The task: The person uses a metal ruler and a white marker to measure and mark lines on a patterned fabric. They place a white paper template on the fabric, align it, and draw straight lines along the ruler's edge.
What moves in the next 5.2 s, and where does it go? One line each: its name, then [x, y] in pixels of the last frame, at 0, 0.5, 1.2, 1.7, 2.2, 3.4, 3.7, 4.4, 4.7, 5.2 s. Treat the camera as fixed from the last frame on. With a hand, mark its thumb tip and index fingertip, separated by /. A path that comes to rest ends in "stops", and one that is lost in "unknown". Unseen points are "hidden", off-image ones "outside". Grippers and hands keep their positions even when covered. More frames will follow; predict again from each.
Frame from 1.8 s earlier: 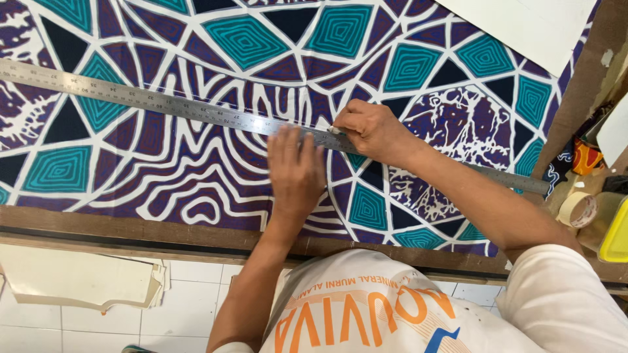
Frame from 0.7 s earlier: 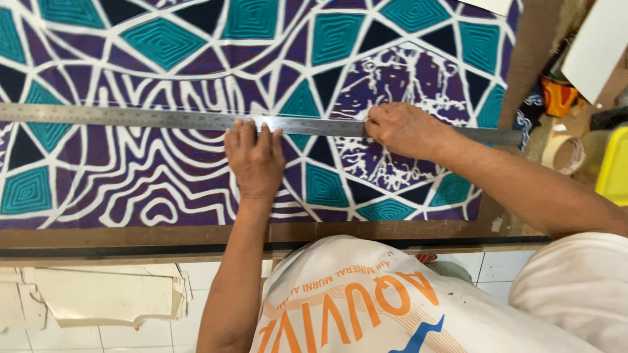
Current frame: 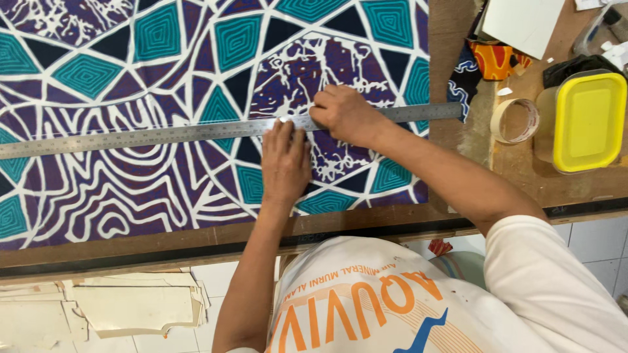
long metal ruler: [196, 132] [206, 143] [219, 125] [223, 119] [233, 163] [199, 187] [207, 199] [218, 204] [216, 210] [243, 201]
small white marking chalk: [312, 110] [366, 109] [444, 108] [436, 133] [430, 153] [415, 182] [425, 177] [427, 5] hidden hidden
left hand: [302, 143]/[297, 130] [317, 146]/[313, 126] [310, 119]/[310, 111] [311, 116]/[309, 110] [320, 176]/[319, 169] [262, 197]/[262, 196] [275, 205]/[278, 207] [282, 198]/[281, 196] [280, 203]/[275, 199] [288, 205]/[283, 202]
right hand: [323, 119]/[320, 116] [374, 121]/[375, 120] [457, 117]/[450, 110] [426, 106]/[426, 103] [430, 155]/[430, 152] [416, 183]/[418, 182] [427, 179]/[429, 178] outside outside outside

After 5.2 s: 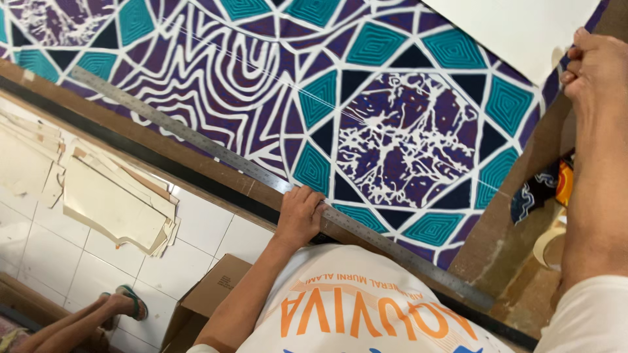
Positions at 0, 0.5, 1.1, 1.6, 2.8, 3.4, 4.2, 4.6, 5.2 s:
long metal ruler: [270, 179] [282, 184] [289, 178] stops
white paper template marked HERITAGE L: [510, 24] outside outside [356, 69] [356, 59] [381, 44] stops
left hand: [325, 205]/[323, 200] [327, 214]/[325, 208] [329, 189]/[327, 179] [295, 111]/[281, 102] [197, 60]/[189, 57] [172, 48]/[165, 39] [169, 45]/[155, 39] [172, 48]/[162, 36] [178, 47]/[163, 34]
right hand: [580, 34]/[579, 39] [606, 40]/[601, 47] [572, 69]/[569, 55] [512, 178]/[515, 168] [498, 171]/[503, 167] [482, 192]/[483, 190] [486, 191]/[487, 193] stops

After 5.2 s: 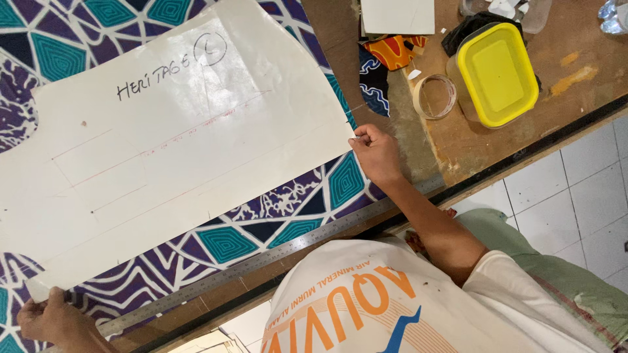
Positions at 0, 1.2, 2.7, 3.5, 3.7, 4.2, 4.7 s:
small white marking chalk: hidden hidden [381, 120] [356, 189] [350, 193] [206, 272] [78, 251]
left hand: [55, 285]/[35, 290] [67, 261]/[45, 262] [182, 256]/[168, 252] [238, 253]/[213, 247] [212, 261]/[190, 257] [108, 281]/[85, 278] [97, 288]/[91, 281]
right hand: [351, 141]/[355, 136] [347, 133]/[356, 130] [377, 121]/[378, 111] [354, 191]/[351, 184] [347, 196]/[344, 185] [202, 269]/[202, 266] [79, 253]/[76, 247]

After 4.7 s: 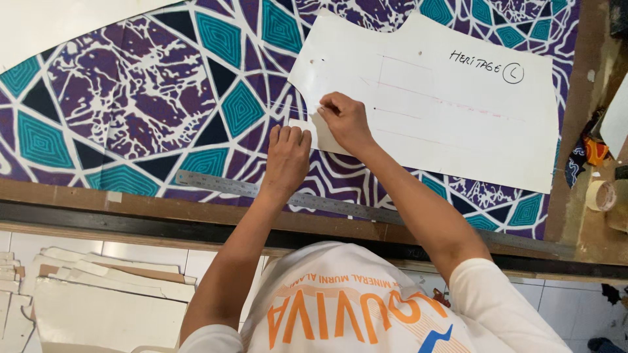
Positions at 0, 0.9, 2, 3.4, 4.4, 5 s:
small white marking chalk: [320, 106] [284, 87] [318, 124] [306, 118] [299, 148] [310, 138]
left hand: [300, 145]/[305, 136] [318, 155]/[323, 134] [323, 158]/[325, 142] [309, 161]/[315, 145] [286, 152]/[288, 139] [299, 122]/[307, 116]
right hand: [320, 108]/[323, 102] [288, 83]/[287, 82] [323, 123]/[320, 125] [313, 117]/[308, 115] [305, 146]/[300, 146] [320, 140]/[312, 136]

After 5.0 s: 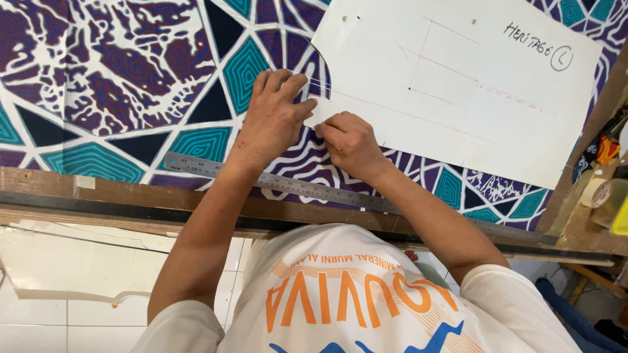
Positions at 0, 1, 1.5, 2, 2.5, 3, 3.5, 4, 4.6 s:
small white marking chalk: [317, 132] [430, 152] hidden hidden hidden hidden [549, 171] [587, 75] [570, 52]
left hand: [304, 111]/[314, 104] [367, 127]/[393, 107] [414, 129]/[422, 122] [417, 125]/[431, 118] [483, 154]/[498, 145] [466, 156]/[491, 155] [503, 144]/[528, 137] [540, 88]/[555, 69] [547, 87]/[559, 67]
right hand: [327, 134]/[319, 130] [439, 157]/[434, 154] [443, 150]/[444, 153] [504, 168]/[497, 167] [497, 167]/[493, 168] [519, 177]/[516, 176] [549, 174]/[554, 172] [584, 79]/[587, 77] [571, 55]/[573, 49]

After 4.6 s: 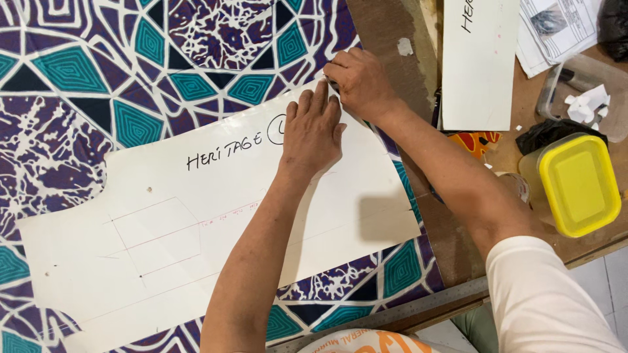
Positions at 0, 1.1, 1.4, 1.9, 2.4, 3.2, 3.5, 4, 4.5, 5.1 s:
small white marking chalk: [328, 76] [329, 77] [358, 110] [409, 165] [396, 158] [438, 279] [414, 294] [294, 348] [62, 329] [70, 310]
left hand: [339, 128]/[333, 99] [345, 132]/[330, 108] [353, 143]/[332, 109] [373, 152]/[366, 139] [397, 199]/[396, 166] [403, 202]/[387, 158] [329, 251]/[325, 232] [155, 349]/[139, 342] [109, 317]/[81, 312] [109, 317]/[85, 307]
right hand: [334, 76]/[327, 72] [332, 78]/[331, 77] [362, 121]/[364, 122] [413, 171]/[410, 161] [400, 167]/[399, 163] [447, 294]/[445, 282] [416, 295]/[418, 293] [304, 351]/[297, 349] [76, 328]/[63, 334] [70, 307]/[66, 308]

